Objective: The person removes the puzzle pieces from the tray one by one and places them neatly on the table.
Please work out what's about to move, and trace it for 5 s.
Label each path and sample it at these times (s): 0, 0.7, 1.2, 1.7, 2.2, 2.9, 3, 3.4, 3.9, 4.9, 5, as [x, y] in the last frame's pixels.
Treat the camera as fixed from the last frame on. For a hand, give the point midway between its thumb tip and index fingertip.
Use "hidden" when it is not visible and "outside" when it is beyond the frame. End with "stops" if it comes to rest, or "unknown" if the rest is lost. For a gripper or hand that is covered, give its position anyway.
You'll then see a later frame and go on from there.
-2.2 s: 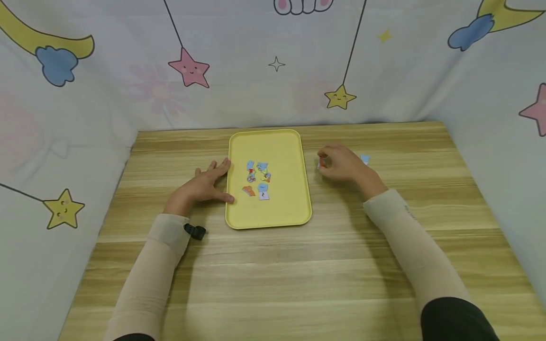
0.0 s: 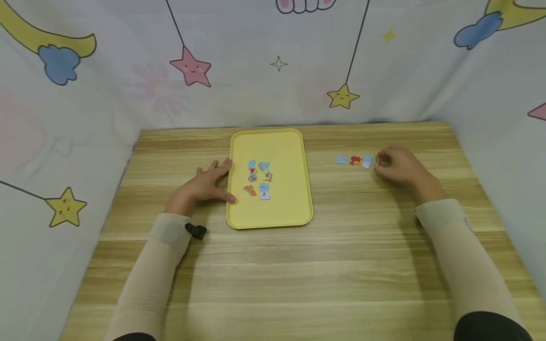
right hand: [371, 162] [368, 156] [344, 151] [326, 152] [316, 155] [296, 159] [293, 160] [283, 164] [275, 167] [263, 169] [263, 169]

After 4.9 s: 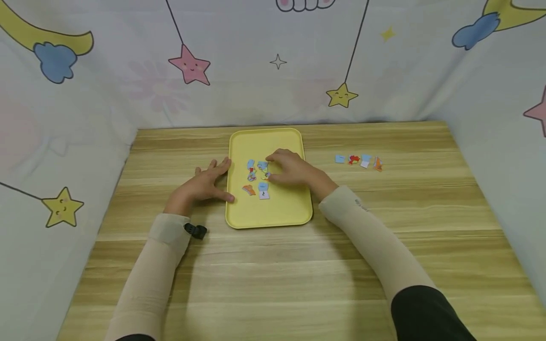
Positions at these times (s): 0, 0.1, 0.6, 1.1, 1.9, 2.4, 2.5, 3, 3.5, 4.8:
blue and yellow puzzle piece: [264, 170] [264, 170] [263, 169] [265, 168] [267, 169] [268, 169] [269, 169] [276, 169] [278, 169] [290, 165]
right hand: [263, 169] [262, 169] [259, 170] [259, 170] [261, 171] [263, 171] [263, 171] [270, 171] [273, 170] [284, 167]

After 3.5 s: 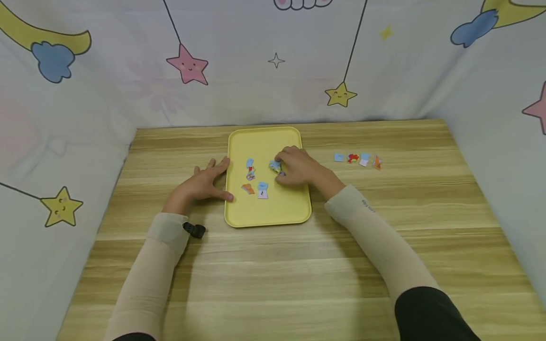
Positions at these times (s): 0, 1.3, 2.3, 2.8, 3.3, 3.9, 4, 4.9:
blue and yellow puzzle piece: [277, 168] [289, 164] [299, 164] [308, 166] [316, 165] [327, 169] [328, 169] [337, 169]
right hand: [272, 169] [283, 166] [294, 166] [302, 167] [310, 167] [320, 170] [322, 170] [331, 170]

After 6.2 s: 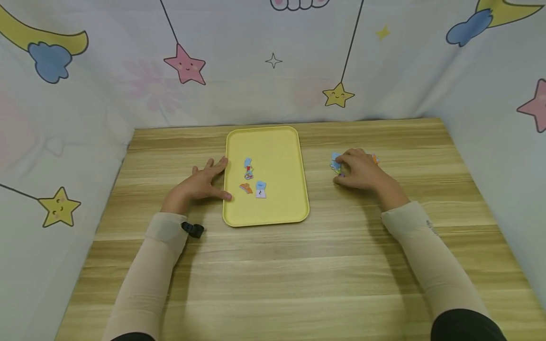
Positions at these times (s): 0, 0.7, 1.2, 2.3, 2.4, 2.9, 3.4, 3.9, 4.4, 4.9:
right hand: [329, 169] [319, 163] [301, 162] [274, 171] [272, 172] [266, 176] [257, 183] [253, 190] stops

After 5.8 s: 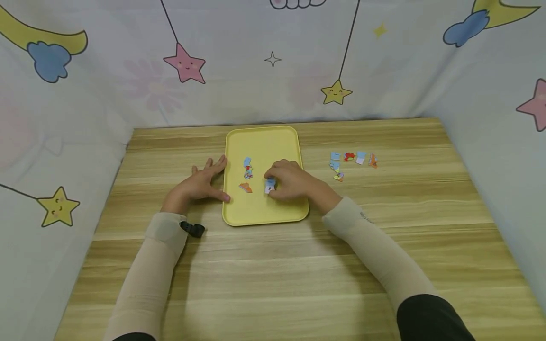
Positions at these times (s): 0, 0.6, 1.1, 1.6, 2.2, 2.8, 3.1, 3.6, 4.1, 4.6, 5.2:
blue and white puzzle piece with a dark mark: [270, 187] [279, 179] [285, 176] [293, 174] [306, 173] [322, 172] [329, 169] [339, 169] [348, 170] stops
right hand: [264, 185] [272, 179] [279, 176] [286, 174] [299, 173] [314, 171] [321, 168] [331, 168] [341, 168] [341, 169] [331, 162]

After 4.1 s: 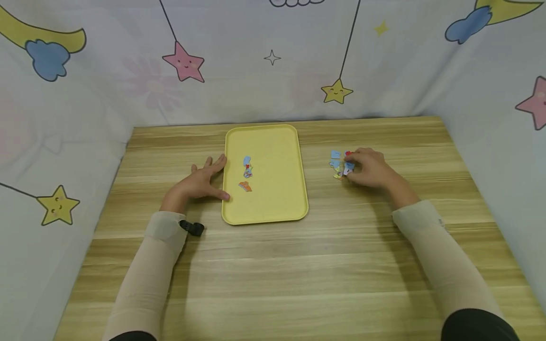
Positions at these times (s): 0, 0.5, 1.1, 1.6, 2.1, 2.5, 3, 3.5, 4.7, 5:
right hand: [341, 167] [342, 168] [331, 161] [317, 160] [304, 162] [294, 163] [285, 164] [278, 165] [259, 167] [254, 168]

